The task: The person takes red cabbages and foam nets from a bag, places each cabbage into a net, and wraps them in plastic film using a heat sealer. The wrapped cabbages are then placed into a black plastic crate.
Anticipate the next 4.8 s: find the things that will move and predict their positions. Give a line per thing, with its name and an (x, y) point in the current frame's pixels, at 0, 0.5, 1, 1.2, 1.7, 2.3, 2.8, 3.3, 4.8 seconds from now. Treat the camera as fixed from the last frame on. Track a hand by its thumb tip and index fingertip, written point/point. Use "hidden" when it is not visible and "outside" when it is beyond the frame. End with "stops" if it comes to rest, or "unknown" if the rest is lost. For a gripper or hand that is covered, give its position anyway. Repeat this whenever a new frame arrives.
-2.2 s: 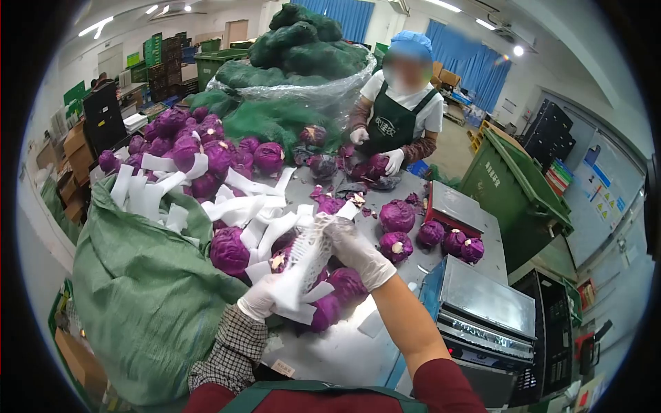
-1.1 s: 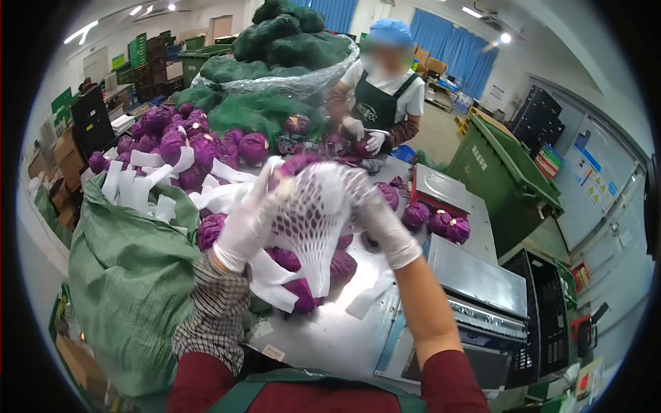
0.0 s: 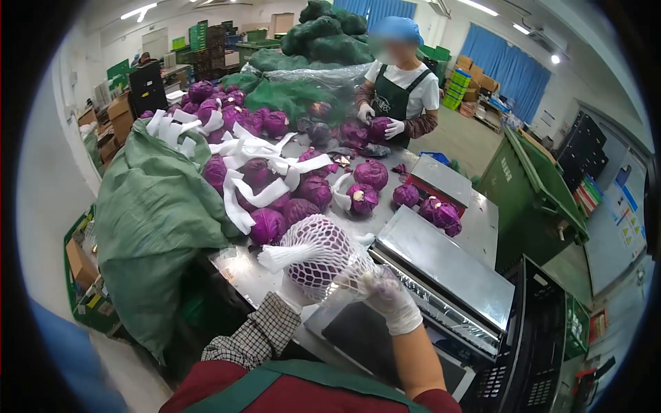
red cabbage: (318, 253) (410, 246) (467, 271) (470, 269) (474, 269) (470, 272) (470, 272) (473, 268) hidden
white foam net: (316, 255) (408, 250) (468, 269) (469, 267) (474, 267) (470, 272) (470, 272) (473, 268) hidden
clear plastic film: hidden hidden hidden hidden hidden (445, 305) (460, 300) (471, 276) hidden
left hand: (323, 243)/(350, 236) (389, 232)/(420, 239) (467, 255)/(468, 252) (463, 247)/(455, 256) (474, 265)/(464, 261) (403, 263)/(390, 258) (416, 255)/(418, 266) (466, 275)/(474, 246) unknown
right hand: (364, 277)/(349, 275) (444, 258)/(432, 253) (486, 261)/(481, 251) (491, 260)/(484, 253) (496, 250)/(481, 248) (502, 324)/(503, 329) (514, 332)/(506, 333) (481, 292)/(494, 262) unknown

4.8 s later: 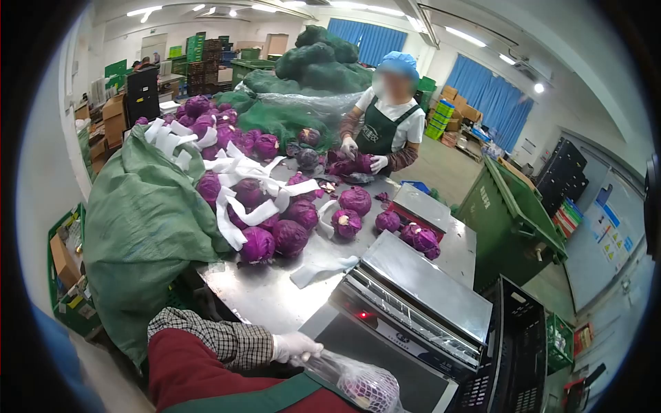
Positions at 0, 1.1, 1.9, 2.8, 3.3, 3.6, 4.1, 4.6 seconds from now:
red cabbage: hidden (383, 407) (518, 338) hidden hidden hidden hidden hidden
white foam net: hidden (383, 407) (518, 338) hidden hidden hidden hidden hidden
white foam net: (257, 214) (257, 214) (257, 214) (257, 214) (258, 209) (272, 199) (263, 264) (273, 279)
clear plastic film: hidden (384, 405) (518, 338) hidden hidden hidden hidden hidden

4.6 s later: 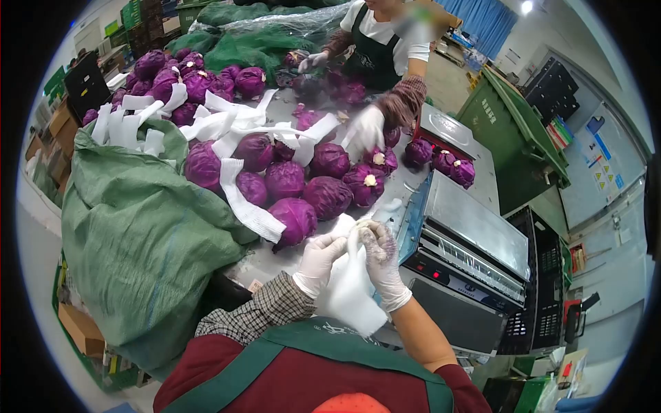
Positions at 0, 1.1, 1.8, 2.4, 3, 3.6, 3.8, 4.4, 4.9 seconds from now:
red cabbage: (292, 220) (292, 220) (292, 220) (287, 227) (322, 278) (388, 308) (413, 317) (496, 295) (531, 240)
white foam net: (351, 279) (325, 260) (293, 235) (287, 232) (318, 281) (387, 309) (414, 322) (502, 301) (540, 248)
left hand: (340, 238)/(346, 235) (306, 275)/(316, 273) (262, 230)/(260, 232) (266, 207)/(262, 208) (312, 239)/(332, 241) (384, 291)/(393, 283) (402, 311)/(404, 298) (487, 313)/(492, 293) (534, 228)/(537, 222)
right hand: (365, 231)/(361, 225) (347, 237)/(340, 236) (322, 233)/(316, 223) (319, 224)/(313, 228) (369, 277)/(359, 267) (438, 290)/(425, 300) (462, 317)/(449, 327) (525, 321)/(516, 320) (552, 241)/(534, 232)

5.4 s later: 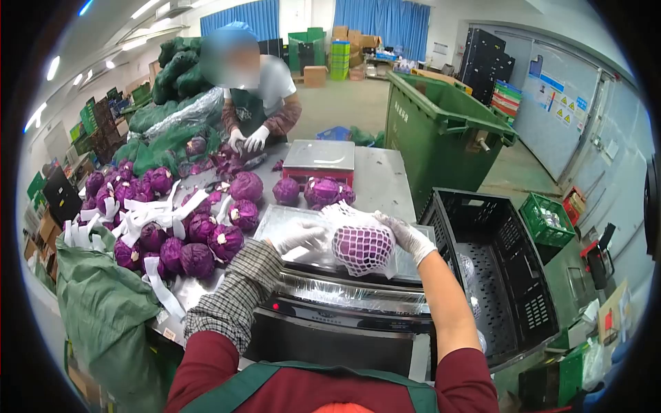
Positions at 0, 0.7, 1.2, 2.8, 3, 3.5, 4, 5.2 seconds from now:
red cabbage: (362, 245) (366, 240) (366, 242) (323, 380) (322, 382) outside (473, 310) hidden
white foam net: (362, 243) (363, 239) (366, 239) (320, 381) (318, 384) outside (481, 312) hidden
clear plastic film: (351, 292) (348, 292) (365, 250) (317, 381) (315, 383) outside (480, 312) hidden
left hand: (322, 230)/(324, 231) (283, 272)/(282, 278) (346, 260)/(361, 211) (287, 385)/(289, 381) (309, 384)/(313, 377) (347, 376)/(369, 380) (461, 284)/(487, 285) (183, 314)/(185, 313)
right hand: (379, 215)/(369, 219) (419, 293)/(422, 298) (382, 262)/(394, 216) (338, 388)/(333, 388) (314, 379)/(311, 374) (389, 402)/(387, 385) (509, 332)/(499, 280) (495, 194)/(488, 196)

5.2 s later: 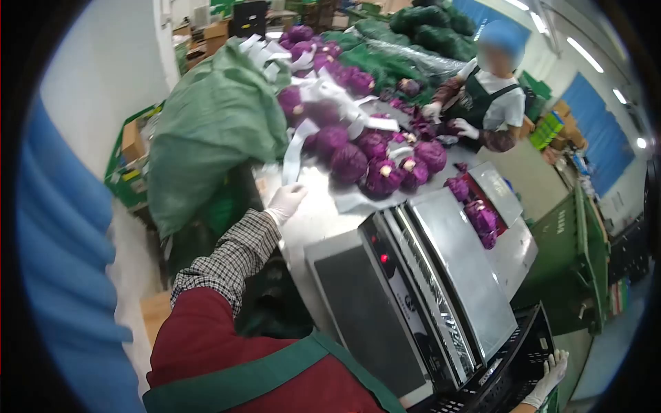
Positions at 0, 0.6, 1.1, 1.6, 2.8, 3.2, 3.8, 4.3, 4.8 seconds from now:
white foam net: (293, 155) (315, 171) (324, 184) (335, 136) (296, 144) (286, 165) (314, 161) (321, 156) (341, 171)
left hand: (306, 189)/(305, 189) (306, 170)/(307, 157) (312, 175)/(317, 170) (315, 156)/(327, 154) (321, 138)/(328, 143) (314, 135)/(313, 137) (311, 140)/(311, 146) (318, 136)/(319, 139) (328, 151)/(327, 157)
right hand: (568, 352)/(562, 348) (303, 167)/(311, 164) (319, 177)/(326, 180) (322, 140)/(325, 139) (328, 132)/(332, 133) (319, 152)/(323, 153) (336, 169)/(338, 172) (340, 160)/(343, 161) (362, 174)/(369, 169)

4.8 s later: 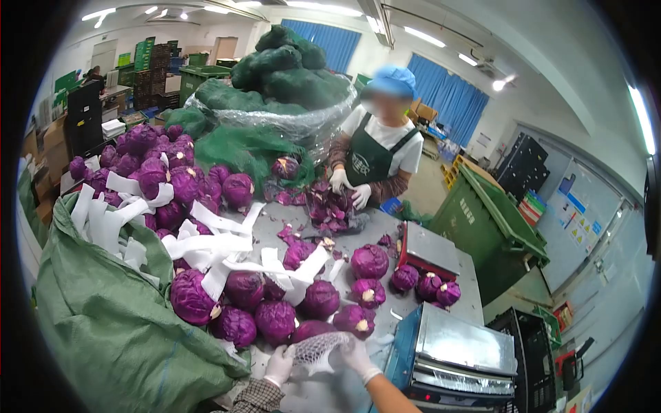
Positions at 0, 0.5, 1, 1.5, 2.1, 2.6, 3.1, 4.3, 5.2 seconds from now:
red cabbage: (314, 338) (323, 378) outside outside (515, 346) (515, 353) (532, 358) (532, 358) (504, 344)
white foam net: (318, 353) (325, 402) outside outside (521, 350) (522, 352) (537, 358) (537, 358) (508, 345)
clear plastic film: hidden hidden hidden hidden hidden (501, 385) (500, 383) (490, 385) (515, 354)
left hand: (294, 346)/(288, 345) (299, 373)/(300, 366) (326, 409)/(338, 399) outside/(418, 406) (500, 348)/(502, 340) (511, 331)/(509, 330) (461, 372)/(443, 373) (456, 376)/(441, 377) (514, 339)/(504, 326)
right hand: (342, 343)/(343, 332) (362, 395)/(354, 380) (385, 398)/(364, 400) outside (515, 344)/(508, 343) (514, 336)/(505, 333) (524, 365)/(522, 355) (509, 385)/(512, 387) (518, 345)/(506, 338)

